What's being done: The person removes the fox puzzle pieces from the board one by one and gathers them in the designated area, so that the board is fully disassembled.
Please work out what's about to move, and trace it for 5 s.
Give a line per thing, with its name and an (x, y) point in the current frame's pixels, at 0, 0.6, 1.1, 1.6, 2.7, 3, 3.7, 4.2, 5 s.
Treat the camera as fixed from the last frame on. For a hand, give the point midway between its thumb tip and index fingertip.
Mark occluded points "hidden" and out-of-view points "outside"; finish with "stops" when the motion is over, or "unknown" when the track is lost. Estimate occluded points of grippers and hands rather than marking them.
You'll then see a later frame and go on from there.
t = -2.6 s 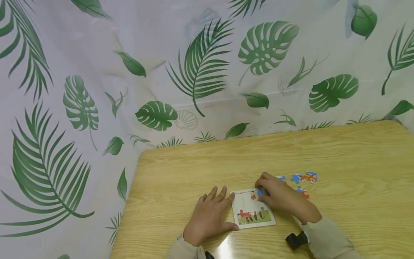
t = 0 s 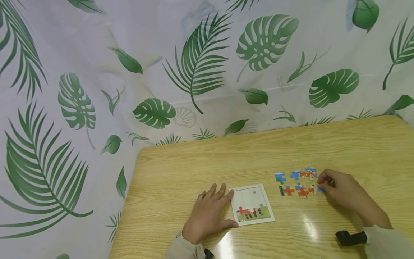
red and green corner puzzle piece: (243, 214) (243, 214) (243, 214) (241, 214) (243, 213) (242, 214) (265, 209) (291, 208) (288, 210)
right hand: (315, 180) (298, 180) (258, 189) (243, 205) (247, 209) (246, 207) (266, 202) (290, 199) (285, 196)

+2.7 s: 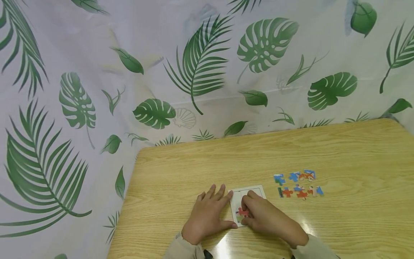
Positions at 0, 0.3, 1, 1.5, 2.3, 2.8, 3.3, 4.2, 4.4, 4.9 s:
red and green corner puzzle piece: (242, 214) (241, 215) (264, 210) (290, 209) (288, 211) hidden hidden (289, 208) stops
right hand: (246, 210) (245, 208) (265, 203) (289, 200) (284, 197) (255, 198) (253, 211) (250, 209) (251, 209) (252, 204)

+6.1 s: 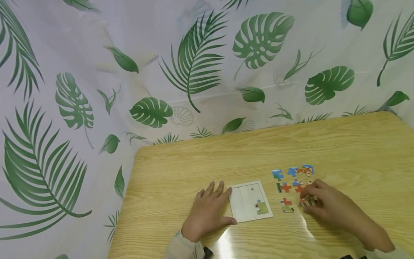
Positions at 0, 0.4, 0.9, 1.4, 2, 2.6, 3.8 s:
green corner puzzle piece with blue tab: (261, 207) (261, 207) (261, 207) (261, 207) (260, 207) (260, 205) (324, 190)
right hand: (300, 198) (298, 198) (277, 193) (257, 197) (257, 204) (258, 201) (316, 185)

